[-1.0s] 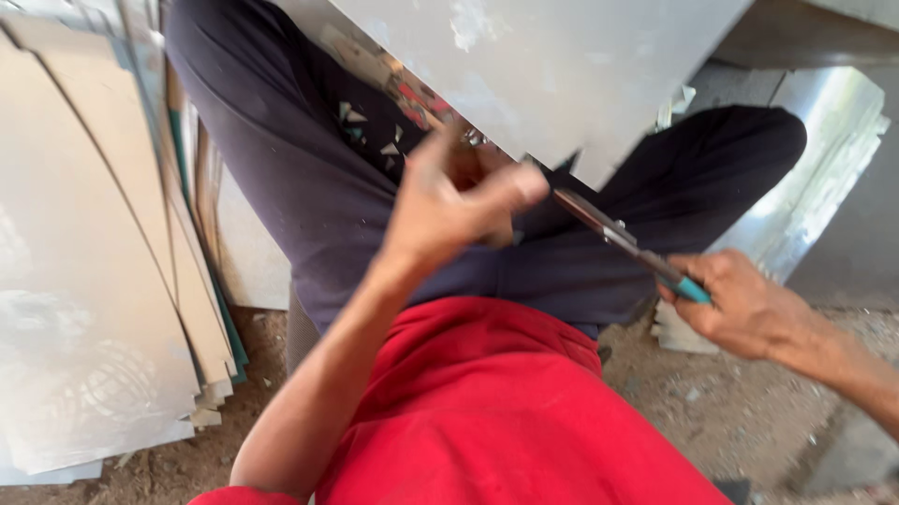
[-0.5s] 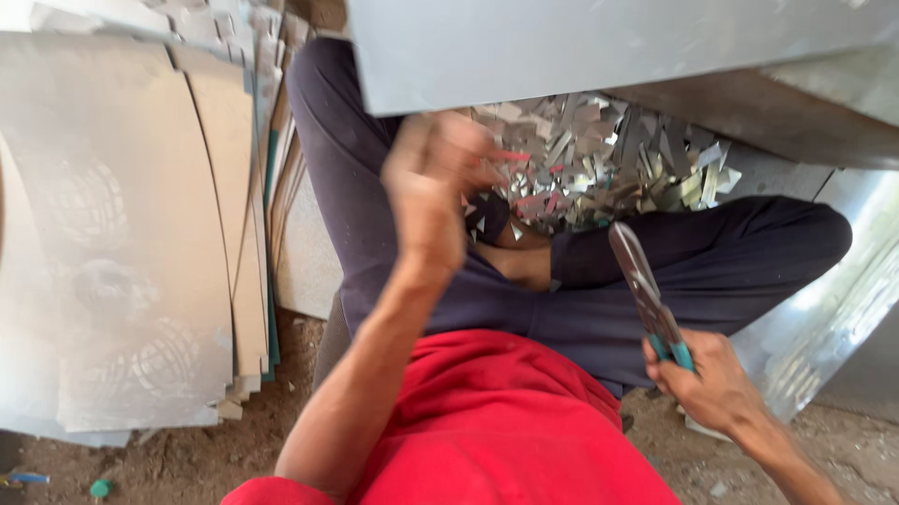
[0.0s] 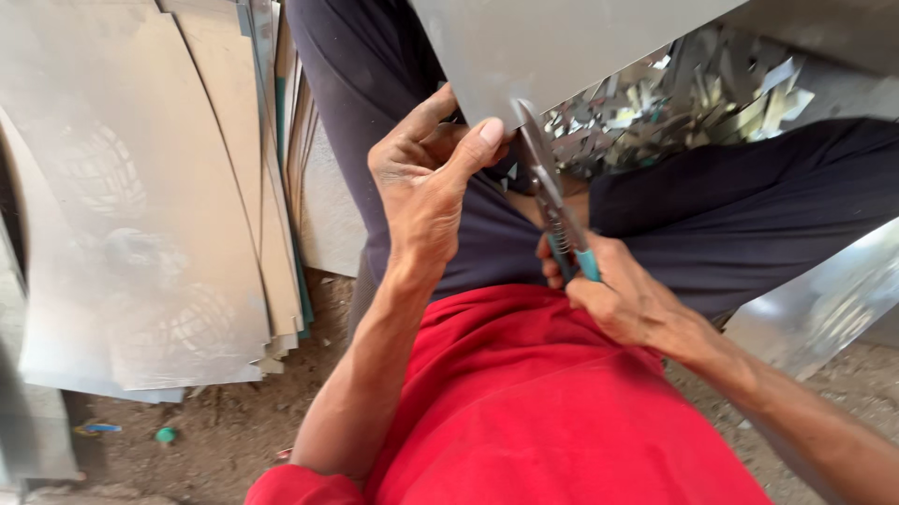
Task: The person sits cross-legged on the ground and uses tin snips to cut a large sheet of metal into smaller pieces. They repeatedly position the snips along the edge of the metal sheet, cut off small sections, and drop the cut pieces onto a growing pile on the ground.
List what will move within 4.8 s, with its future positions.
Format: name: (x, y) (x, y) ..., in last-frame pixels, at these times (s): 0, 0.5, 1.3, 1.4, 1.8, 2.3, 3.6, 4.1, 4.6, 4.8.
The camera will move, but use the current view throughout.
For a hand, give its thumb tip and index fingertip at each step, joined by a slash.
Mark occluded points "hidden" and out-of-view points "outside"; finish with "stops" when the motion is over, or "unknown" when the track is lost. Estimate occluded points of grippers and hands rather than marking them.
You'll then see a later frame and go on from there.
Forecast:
large silver metal sheet: (555, 39) (529, 64) (478, 84) (476, 85) (500, 79) (483, 50) (533, 80) (522, 106) (535, 101) (561, 106)
tin snips with teal handles: (552, 203) (564, 202) (630, 239) (632, 239) (631, 233) (644, 264) (650, 232) (628, 267) (587, 223) (629, 241)
left hand: (488, 127)/(470, 78) (493, 133)/(471, 83) (644, 168)/(626, 168) (644, 169)/(626, 167) (645, 179)/(632, 166) (641, 172)/(636, 166) (680, 168)/(671, 149) (495, 152)/(475, 121) (503, 178)/(467, 111) (552, 197)/(540, 141)
right hand: (575, 286)/(547, 258) (591, 273)/(581, 268) (606, 323)/(589, 259) (609, 323)/(593, 258) (615, 295)/(606, 289) (636, 321)/(622, 312) (613, 304)/(597, 293) (654, 342)/(608, 298) (631, 293)/(605, 274) (669, 300)/(676, 300)

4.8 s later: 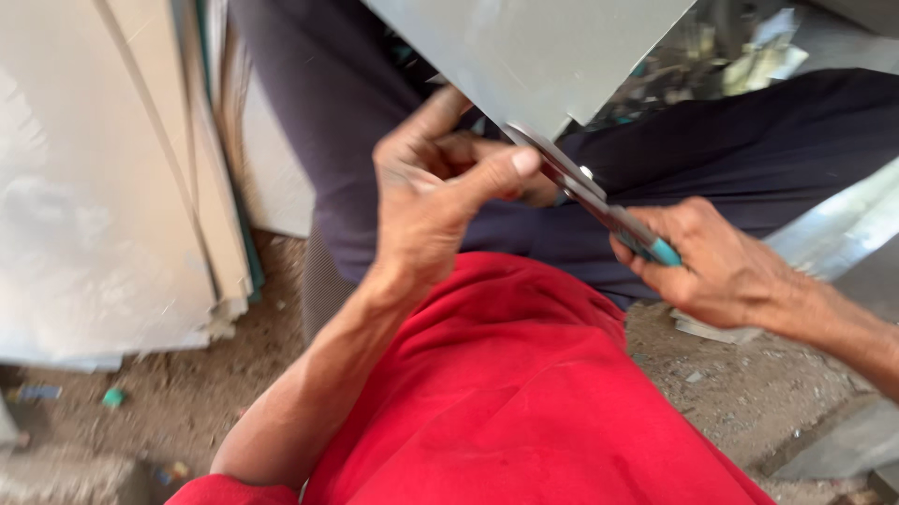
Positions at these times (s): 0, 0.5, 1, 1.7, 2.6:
large silver metal sheet: (534, 45) (498, 28) (653, 55) outside outside
tin snips with teal handles: (597, 203) (608, 258) (557, 224) (553, 212) (576, 242)
left hand: (527, 157)/(512, 88) (562, 180)/(551, 153) (476, 114)/(486, 95) (516, 164)/(489, 143) outside
right hand: (637, 265)/(643, 264) (611, 324)/(600, 324) (591, 318)/(553, 275) (591, 279)/(584, 269) (640, 181)/(657, 192)

